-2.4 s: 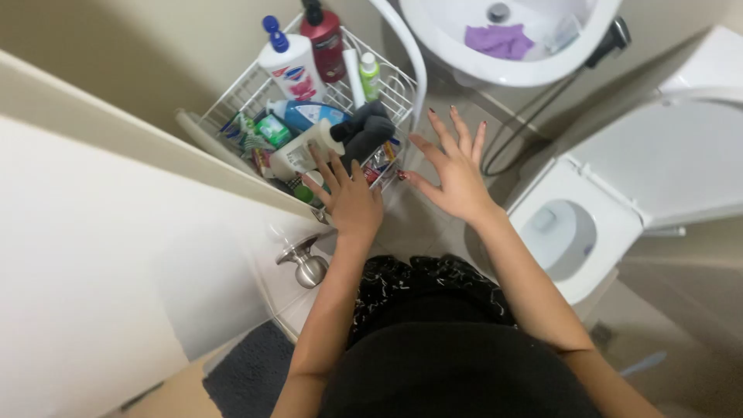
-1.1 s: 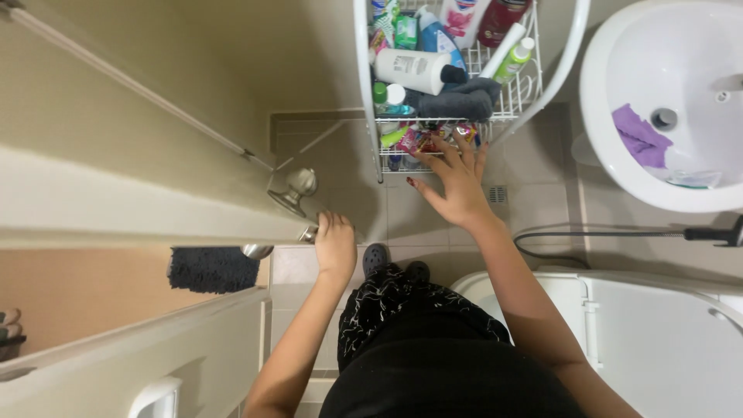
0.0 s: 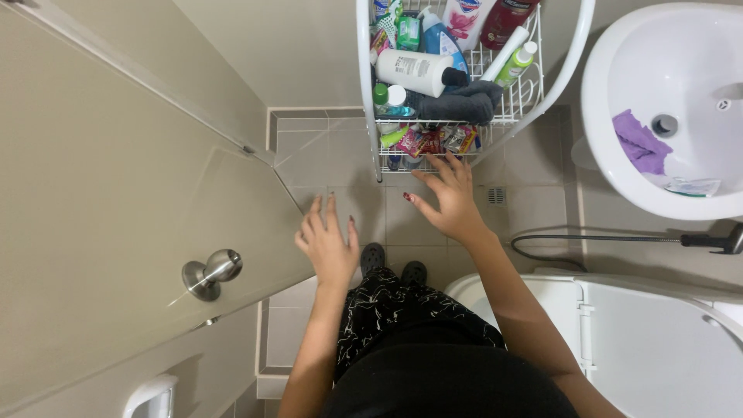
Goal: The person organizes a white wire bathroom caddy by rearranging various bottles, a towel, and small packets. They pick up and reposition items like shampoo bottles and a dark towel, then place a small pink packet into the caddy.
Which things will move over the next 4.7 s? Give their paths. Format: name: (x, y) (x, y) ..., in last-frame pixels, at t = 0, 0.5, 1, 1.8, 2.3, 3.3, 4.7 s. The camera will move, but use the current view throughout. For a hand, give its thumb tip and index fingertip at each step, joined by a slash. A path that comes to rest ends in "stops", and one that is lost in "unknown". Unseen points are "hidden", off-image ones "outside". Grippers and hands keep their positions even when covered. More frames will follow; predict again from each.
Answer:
dark gray towel: (459, 106) (459, 106) (459, 106) (459, 106) (458, 99) (466, 98) (669, 36)
left hand: (350, 223)/(330, 196) (419, 212)/(413, 180) (439, 201)/(439, 178) (431, 124)/(433, 103) (445, 115)/(423, 95) (457, 102)/(425, 106) (713, 9)/outside
right hand: (412, 200)/(414, 174) (444, 211)/(448, 185) (461, 202)/(462, 189) (460, 113)/(462, 105) (467, 112)/(487, 84) (512, 70)/(507, 70) outside

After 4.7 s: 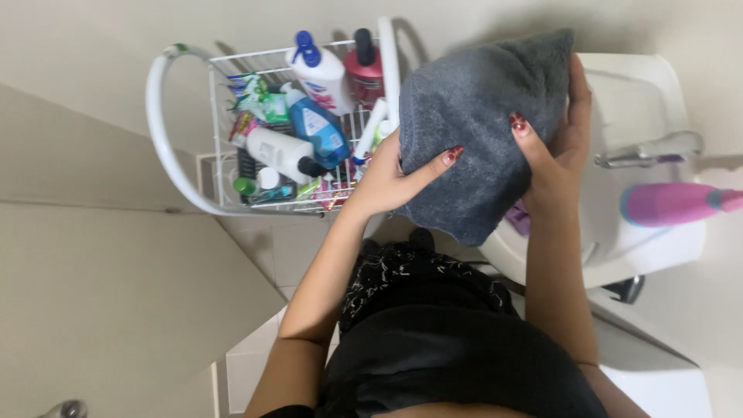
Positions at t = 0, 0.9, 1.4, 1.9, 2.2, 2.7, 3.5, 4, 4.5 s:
dark gray towel: (478, 134) (473, 159) (475, 150) (479, 148) (471, 173) stops
white TRESemme bottle with black pump: (280, 152) (280, 152) (280, 152) (280, 152) (280, 152) (280, 152) (278, 152) (283, 152) (304, 158)
left hand: (450, 161)/(444, 127) (461, 184)/(434, 153) (478, 196)/(466, 159) (466, 197)/(464, 171) (411, 206)/(406, 178) (322, 200)/(292, 172) (304, 183)/(280, 155) (301, 186)/(270, 157) (304, 186)/(252, 160)
right hand: (517, 128)/(570, 65) (484, 187)/(513, 159) (475, 189)/(489, 165) (469, 175)/(491, 139) (411, 201)/(420, 164) (320, 202)/(311, 170) (300, 181)/(294, 150) (292, 163)/(299, 149) (289, 152)/(297, 141)

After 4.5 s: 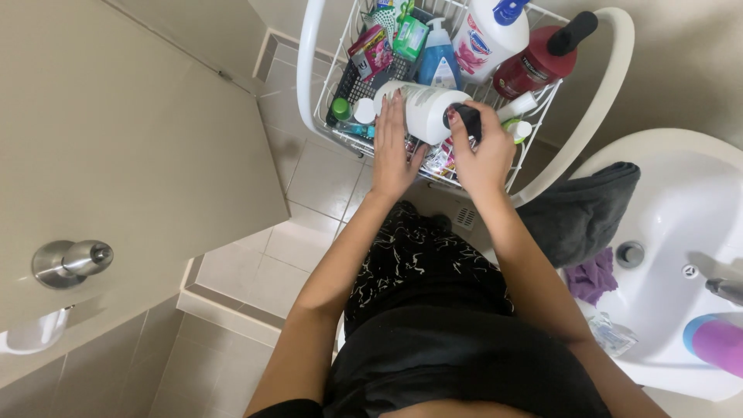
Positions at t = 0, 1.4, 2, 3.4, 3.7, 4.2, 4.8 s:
white TRESemme bottle with black pump: (425, 111) (405, 137) (420, 141) (493, 139) (491, 137) (487, 133) (454, 79)
blue soap bottle with white pump: (439, 65) (439, 65) (439, 65) (439, 84) (436, 93) (414, 115) (378, 135)
left hand: (425, 149)/(397, 96) (424, 156)/(400, 126) (425, 142)/(413, 121) (453, 97)/(434, 92) (446, 110)/(429, 101) (421, 136)/(401, 119) (389, 153)/(367, 136)
right hand: (454, 115)/(466, 106) (401, 170)/(430, 119) (409, 174)/(432, 129) (460, 154)/(488, 140) (458, 153)/(486, 136) (452, 143)/(478, 128) (422, 91)/(464, 75)

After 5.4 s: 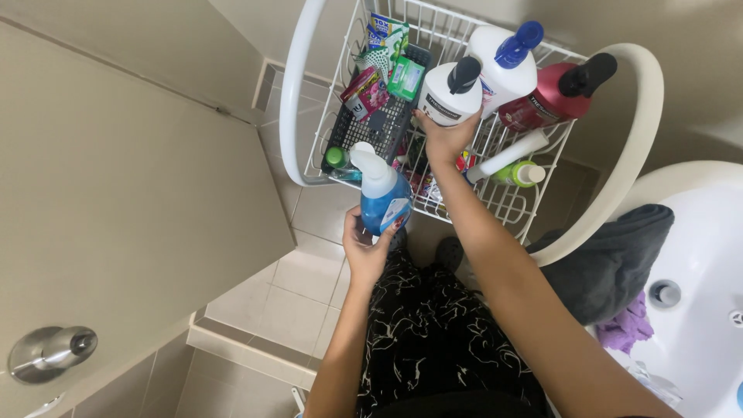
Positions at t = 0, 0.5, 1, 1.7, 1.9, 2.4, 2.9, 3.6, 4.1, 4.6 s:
blue soap bottle with white pump: (384, 199) (386, 198) (402, 203) (473, 200) (488, 188) (500, 182) (489, 239) (506, 256) (491, 237) (464, 206)
small lime green bottle: (519, 174) (519, 174) (519, 174) (519, 174) (519, 174) (519, 174) (518, 171) (499, 166) (408, 159) (365, 134)
white tube with blue end: (507, 157) (507, 157) (507, 157) (507, 157) (507, 157) (507, 157) (530, 152) (521, 141) (414, 153) (357, 110)
left hand: (396, 224)/(372, 206) (399, 222)/(376, 207) (412, 228)/(389, 208) (467, 224)/(445, 205) (471, 223)/(458, 187) (516, 94)/(515, 27) (526, 185)/(559, 134) (520, 186)/(520, 151) (417, 180)/(412, 151) (385, 147)/(372, 121)
right hand: (415, 111)/(475, 93) (418, 119)/(472, 106) (439, 185)/(448, 175) (454, 206)/(492, 181) (468, 191)/(507, 164) (480, 186)/(525, 153) (466, 254)/(498, 220) (482, 268)/(520, 238) (473, 247)/(514, 214) (444, 219)/(468, 183)

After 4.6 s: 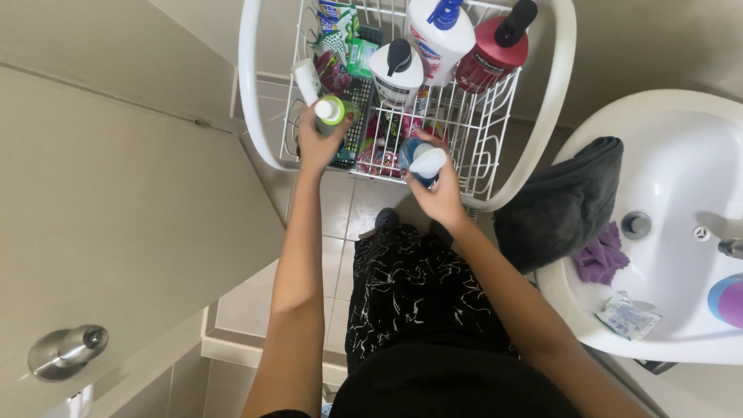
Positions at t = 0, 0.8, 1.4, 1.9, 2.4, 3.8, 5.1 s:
blue soap bottle with white pump: (421, 160) (433, 159) (420, 170) (405, 194) (412, 204) (410, 184) (405, 191)
white tube with blue end: (309, 85) (314, 112) stops
red shampoo bottle with black pump: (492, 55) (492, 55) (492, 55) (479, 59) (478, 64) (450, 138) (450, 138)
white body wash bottle with blue pump: (440, 38) (440, 38) (440, 38) (440, 38) (440, 38) hidden (473, 60)
left hand: (348, 122)/(332, 99) (359, 145)/(326, 105) (430, 191)/(400, 140) (429, 211)/(389, 164) (437, 223)/(394, 176) (435, 201)/(388, 156) (433, 209)/(386, 163)
right hand: (407, 175)/(420, 138) (421, 166)/(440, 129) (411, 189)/(415, 139) (493, 59)/(485, 16) (502, 55)/(508, 38) unknown

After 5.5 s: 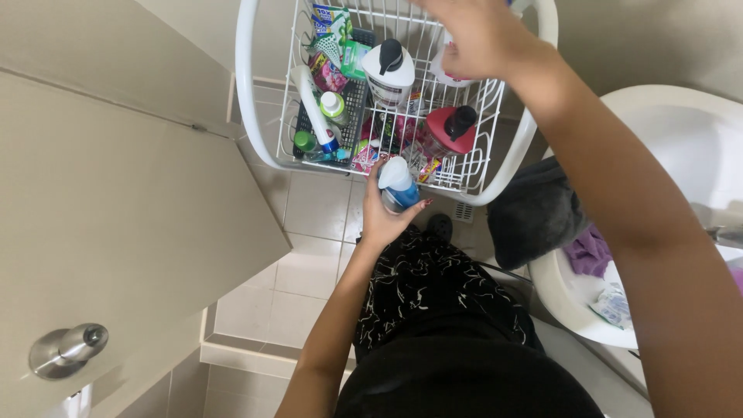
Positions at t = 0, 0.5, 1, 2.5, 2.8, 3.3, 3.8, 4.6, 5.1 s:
white TRESemme bottle with black pump: (389, 74) (381, 75) (408, 75) (461, 77) (456, 77) (456, 75) (449, 79) stops
blue soap bottle with white pump: (398, 188) (390, 188) (390, 188) (385, 171) (392, 138) stops
left hand: (425, 202)/(382, 158) (418, 202)/(373, 161) (418, 202)/(372, 161) (414, 186)/(372, 149) (418, 157)/(371, 114) (417, 150)/(371, 119) (415, 150)/(369, 119) (463, 160)/(442, 96) (459, 129)/(450, 100)
right hand: (446, 51)/(424, 7) (392, 80)/(374, 56) (425, 62)/(406, 50) (496, 71)/(475, 54) (495, 74)/(467, 58) (491, 77)/(476, 52) (479, 77)/(463, 54) (472, 70)/(457, 59) (471, 75)/(457, 62)

